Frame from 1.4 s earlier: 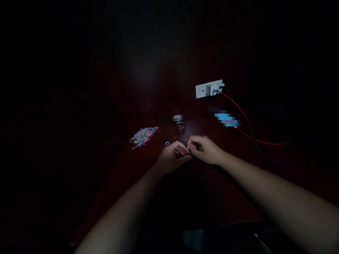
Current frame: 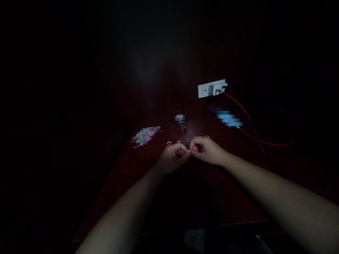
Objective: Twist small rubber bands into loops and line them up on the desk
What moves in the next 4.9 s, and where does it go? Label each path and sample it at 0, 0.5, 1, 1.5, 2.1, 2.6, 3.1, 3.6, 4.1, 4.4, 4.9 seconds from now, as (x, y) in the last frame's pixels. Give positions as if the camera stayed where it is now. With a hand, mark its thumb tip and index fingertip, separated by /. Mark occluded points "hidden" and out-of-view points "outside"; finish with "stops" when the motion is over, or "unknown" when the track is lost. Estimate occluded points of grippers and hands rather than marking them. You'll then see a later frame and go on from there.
yellow rubber band: (189, 151) (188, 152) (187, 151) (188, 150) (192, 143) (185, 142) (179, 142) stops
left hand: (190, 155)/(187, 155) (188, 152)/(185, 154) (186, 152)/(184, 153) (187, 152)/(185, 154) (169, 145)/(171, 140) (168, 147)/(172, 140) (170, 148)/(174, 140) (179, 148)/(182, 141) (182, 148)/(183, 141) (182, 147)/(183, 139) (162, 145)/(151, 141)
right hand: (192, 152)/(193, 153) (192, 153)/(195, 154) (195, 150)/(197, 150) (192, 150)/(189, 148) (194, 144)/(195, 146) (178, 139)/(178, 141) (192, 123)/(185, 122) (209, 135)/(204, 129) (201, 140)/(197, 133) (202, 137)/(200, 133) (205, 134)/(203, 133)

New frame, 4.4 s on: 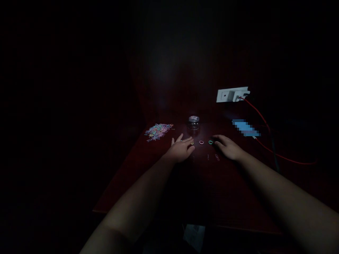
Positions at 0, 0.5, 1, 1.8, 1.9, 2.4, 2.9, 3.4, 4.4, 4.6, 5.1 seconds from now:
left hand: (195, 147)/(195, 140) (174, 143)/(164, 137) (169, 142)/(157, 139) (148, 141)/(149, 140) (150, 140)/(150, 138) (150, 141)/(150, 138) (148, 141)/(149, 139) (149, 139)/(150, 137) (155, 139)/(152, 136) stops
right hand: (215, 141)/(212, 137) (218, 139)/(216, 138) (222, 135)/(221, 135) (220, 140)/(221, 138) (222, 142)/(223, 141) (224, 143)/(225, 142) (223, 142)/(225, 141) (223, 142)/(224, 142) (222, 143)/(223, 142) stops

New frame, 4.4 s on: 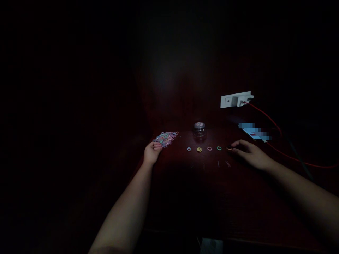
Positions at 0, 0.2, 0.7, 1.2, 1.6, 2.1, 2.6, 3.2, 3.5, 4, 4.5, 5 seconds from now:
light blue paper clip: hidden hidden hidden hidden (205, 140) (208, 147) (209, 148) (213, 156) (213, 157) (214, 158) stops
left hand: (162, 148)/(160, 145) (164, 148)/(162, 145) (165, 147)/(162, 145) (166, 146)/(163, 145) (205, 142)/(202, 139) (204, 149)/(204, 147) (207, 153)/(206, 146) (210, 158)/(211, 157) (213, 164)/(211, 164) stops
right hand: (231, 149)/(232, 148) (231, 149)/(232, 147) (230, 149)/(231, 147) (230, 150)/(230, 148) (208, 148)/(206, 141) (213, 148)/(211, 147) (214, 148)/(212, 149) (216, 157)/(215, 156) (217, 154)/(216, 154) (221, 142)/(219, 145) (218, 162)/(213, 159) (215, 161)/(214, 161)

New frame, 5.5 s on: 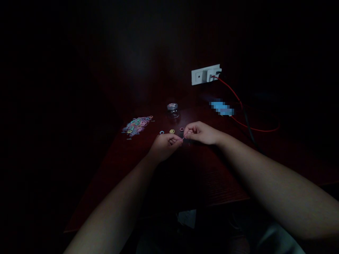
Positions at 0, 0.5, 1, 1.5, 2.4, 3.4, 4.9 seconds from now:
light blue paper clip: (183, 138) (183, 138) (183, 138) (183, 136) (183, 136) (183, 136) (196, 136)
right hand: (185, 138)/(186, 138) (185, 134)/(186, 136) (186, 138)/(186, 137) (186, 137)/(188, 136) (186, 135)/(188, 134) (184, 135)/(187, 136) (200, 136)/(201, 136)

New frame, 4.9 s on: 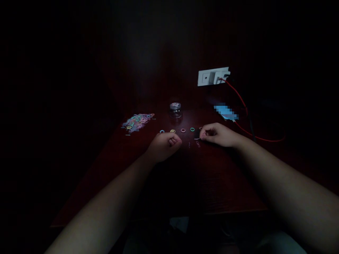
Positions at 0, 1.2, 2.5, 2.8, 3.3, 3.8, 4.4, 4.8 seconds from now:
pink paper clip: (198, 145) (198, 145) (198, 145) (198, 145) (205, 142) stops
right hand: (202, 139)/(203, 140) (199, 143)/(194, 145) (205, 140)/(204, 141) (209, 142)/(202, 140) (205, 144)/(202, 147) (205, 138)/(200, 142) (207, 144)/(201, 146) (203, 149)/(202, 141)

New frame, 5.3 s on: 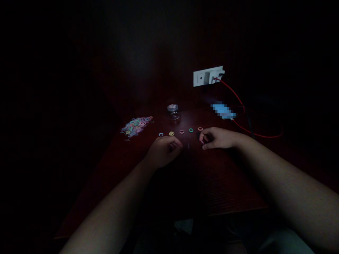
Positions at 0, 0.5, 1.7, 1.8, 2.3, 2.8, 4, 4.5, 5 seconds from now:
left hand: (181, 147)/(181, 150) (171, 138)/(170, 139) (162, 149)/(163, 148) (162, 148)/(163, 149) (155, 143)/(156, 143) (127, 144)/(123, 138) (143, 135)/(145, 134) (148, 137)/(149, 135) (149, 137)/(150, 136)
right hand: (203, 149)/(202, 143) (202, 149)/(202, 143) (195, 144)/(189, 145) (196, 141)/(191, 142) (199, 133)/(197, 135) (199, 131)/(198, 133) (185, 148)/(181, 148) (180, 152)/(177, 150) (181, 151)/(178, 151)

